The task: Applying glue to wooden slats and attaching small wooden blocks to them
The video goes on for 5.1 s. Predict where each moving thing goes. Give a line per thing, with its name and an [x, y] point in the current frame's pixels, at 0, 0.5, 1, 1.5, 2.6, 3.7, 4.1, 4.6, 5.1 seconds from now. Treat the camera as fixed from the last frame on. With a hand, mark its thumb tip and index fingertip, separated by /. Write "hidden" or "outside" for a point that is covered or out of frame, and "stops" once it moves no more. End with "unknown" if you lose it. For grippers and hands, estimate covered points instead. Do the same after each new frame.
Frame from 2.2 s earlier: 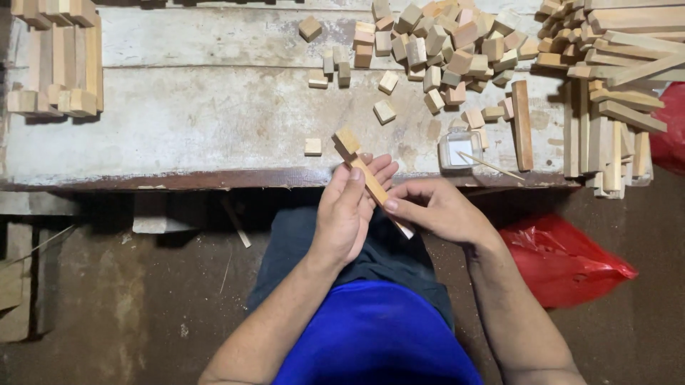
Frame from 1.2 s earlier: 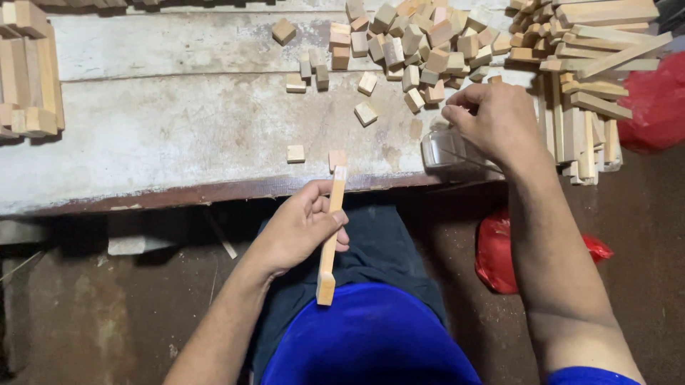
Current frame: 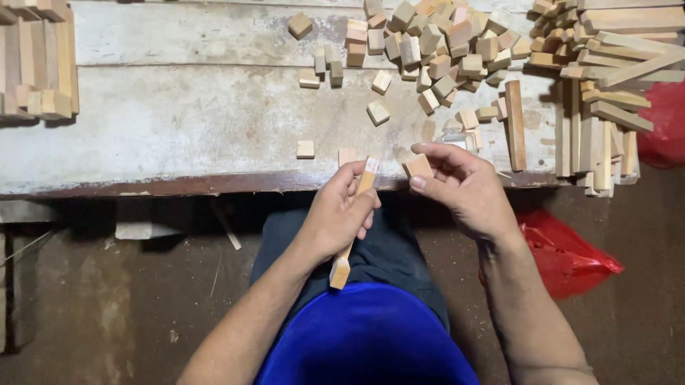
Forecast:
wooden slat with end block: [354, 219] [358, 228] [353, 227] [351, 225] [362, 227] [370, 231] stops
small pinkish wooden block: [418, 168] [404, 176] [408, 173] [400, 167] stops
thin glue applicator stick: [478, 164] [478, 164] [478, 164] [465, 155] [462, 149] [418, 186] [421, 184] [428, 174] [423, 174]
left hand: [370, 193]/[374, 170] [378, 198]/[386, 174] [368, 196]/[373, 177] [368, 189]/[371, 174] [378, 191]/[383, 179] [387, 195]/[394, 183] stops
right hand: [411, 186]/[420, 147] [404, 194]/[415, 160] [405, 187]/[426, 163] [464, 166]/[470, 162] [483, 159]/[478, 164] [444, 198]/[439, 195] [449, 196]/[446, 195] [451, 189]/[448, 186] [442, 189]/[441, 184]

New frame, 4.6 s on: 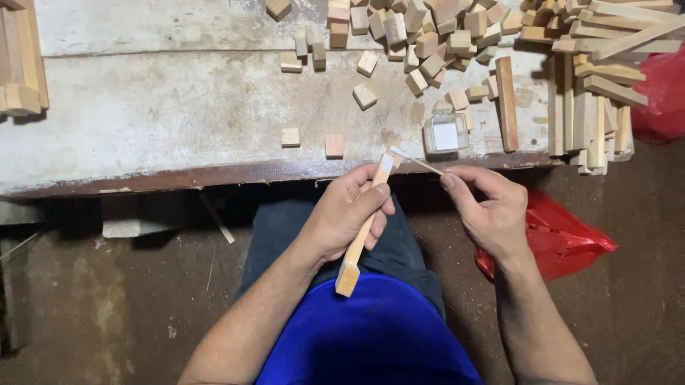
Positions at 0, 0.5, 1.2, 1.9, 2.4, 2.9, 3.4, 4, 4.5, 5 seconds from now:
wooden slat with end block: [366, 222] [366, 225] [341, 223] [352, 226] [364, 233] [364, 240] [362, 245] [362, 245] [364, 245] [365, 238]
small pinkish wooden block: [394, 158] [394, 158] [394, 158] [401, 176] [397, 183] [395, 187] [398, 190] [397, 182] [395, 185] [384, 171]
thin glue applicator stick: [422, 164] [416, 163] [475, 153] stops
left hand: [382, 189]/[390, 173] [382, 191]/[391, 177] [354, 186]/[360, 172] [369, 193]/[375, 167] [368, 186]/[385, 175] [376, 189]/[392, 191] [377, 192]/[390, 199] [372, 189]/[390, 194] [373, 189]/[386, 200] [366, 175]/[381, 186]
right hand: [446, 178]/[444, 175] [437, 178]/[436, 173] [400, 176]/[406, 151] [399, 197]/[420, 163] [393, 202]/[418, 172] [397, 204]/[416, 170] [405, 189]/[392, 170] [410, 186]/[398, 165] [405, 184]/[381, 174] [393, 165]/[375, 171]

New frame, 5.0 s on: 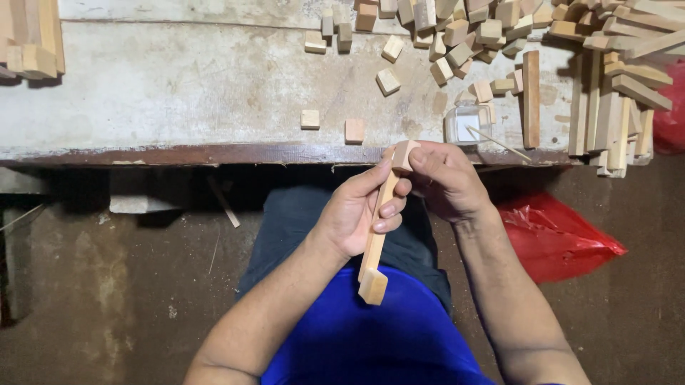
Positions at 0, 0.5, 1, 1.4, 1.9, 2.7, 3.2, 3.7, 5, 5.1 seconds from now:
wooden slat with end block: [381, 222] [380, 222] [380, 223] [380, 213] [378, 205] [323, 144] [176, 33] [97, 2] [63, 22] [63, 22]
small pinkish wooden block: [405, 156] [404, 154] [402, 155] [397, 140] [389, 132] [291, 71] outside outside outside outside
left hand: [387, 159]/[400, 171] [384, 155]/[392, 171] [383, 148]/[396, 173] [375, 147]/[394, 162] [368, 148]/[391, 153] [299, 110]/[321, 91] [132, 110]/[141, 97] [95, 106]/[107, 96] [114, 92]/[135, 71] [136, 95]/[187, 69]
right hand: [415, 150]/[394, 156] [424, 150]/[387, 154] [405, 159]/[395, 166] [398, 139]/[391, 150] [391, 131]/[382, 140] [326, 154]/[337, 155] [185, 45]/[214, 53] [105, 4]/[129, 14] [88, 73]/[91, 47] [143, 113]/[122, 87]

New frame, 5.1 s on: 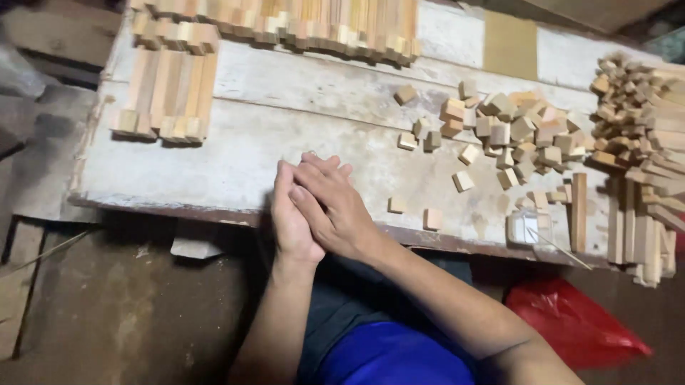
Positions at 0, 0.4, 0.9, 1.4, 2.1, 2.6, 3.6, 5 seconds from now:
thin glue applicator stick: [559, 248] [559, 248] [559, 248] [559, 248] [559, 248] [565, 254] [565, 239] [567, 260]
plain pale wooden slat: outside outside outside outside [577, 264] [502, 255] [491, 261] [512, 285]
left hand: [280, 168]/[316, 152] [412, 194]/[408, 180] [521, 241]/[513, 226] [588, 256]/[581, 241] [567, 239]/[548, 225] [499, 237]/[493, 227] [485, 237]/[485, 225] [506, 259]/[508, 246]
right hand: [297, 188]/[284, 165] [468, 190]/[468, 185] [606, 263]/[603, 262] [679, 214]/[659, 252] [548, 298]/[542, 313] [557, 265]/[564, 249] [566, 246]/[561, 249] [558, 267]/[552, 268]

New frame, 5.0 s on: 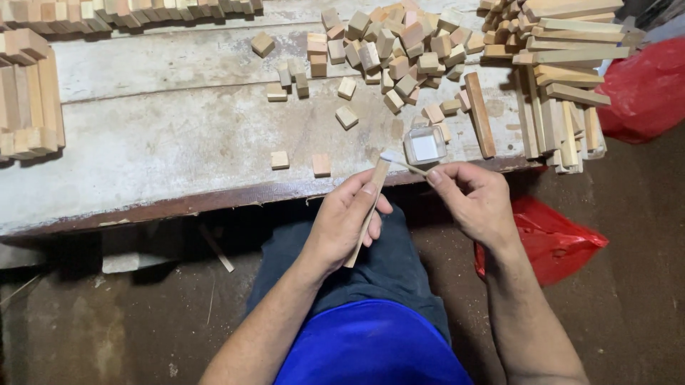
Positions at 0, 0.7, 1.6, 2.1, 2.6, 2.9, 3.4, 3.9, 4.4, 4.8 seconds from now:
thin glue applicator stick: [410, 167] [388, 230] [384, 229] [450, 154] stops
plain pale wooden slat: [367, 211] [349, 166] [350, 169] [345, 177] [340, 183] [341, 185] [343, 177] [333, 193] stops
small greenish-tan wooden block: [451, 106] [451, 106] [451, 106] [451, 106] [451, 106] [451, 91] [383, 158] [379, 165] stops
left hand: [368, 185]/[380, 172] [337, 142]/[355, 132] [339, 143]/[356, 134] [336, 151]/[353, 141] [334, 156]/[349, 149] [342, 158]/[350, 142] [369, 180]/[356, 138] [377, 189]/[360, 147] [377, 190]/[366, 150] [379, 190]/[364, 151]
right hand: [431, 176]/[428, 179] [408, 236]/[405, 230] [405, 241]/[403, 228] [459, 162]/[459, 153] [462, 120]/[455, 101] [457, 104]/[462, 89] [379, 167]/[386, 164] [380, 176]/[386, 169] [373, 173]/[379, 172] [375, 177]/[376, 170]

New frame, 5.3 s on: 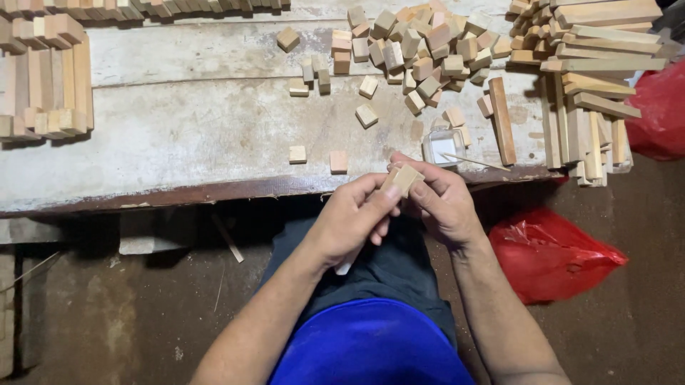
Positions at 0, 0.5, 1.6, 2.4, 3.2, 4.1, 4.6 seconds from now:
plain pale wooden slat: [369, 222] [374, 236] [371, 239] [373, 231] [369, 224] [299, 195] [311, 197]
small greenish-tan wooden block: [404, 180] [407, 185] [406, 187] [394, 168] [388, 160] [331, 245] [322, 250]
left hand: [393, 187]/[402, 187] [390, 181]/[403, 193] [388, 188]/[400, 196] [375, 174]/[394, 180] [367, 165]/[399, 182] [291, 166]/[290, 157] [305, 162]/[312, 154]
right hand: [415, 184]/[397, 163] [419, 188]/[392, 170] [418, 189]/[388, 173] [394, 164]/[389, 177] [391, 153]/[398, 172] [416, 156]/[415, 148] [349, 98]/[340, 76]

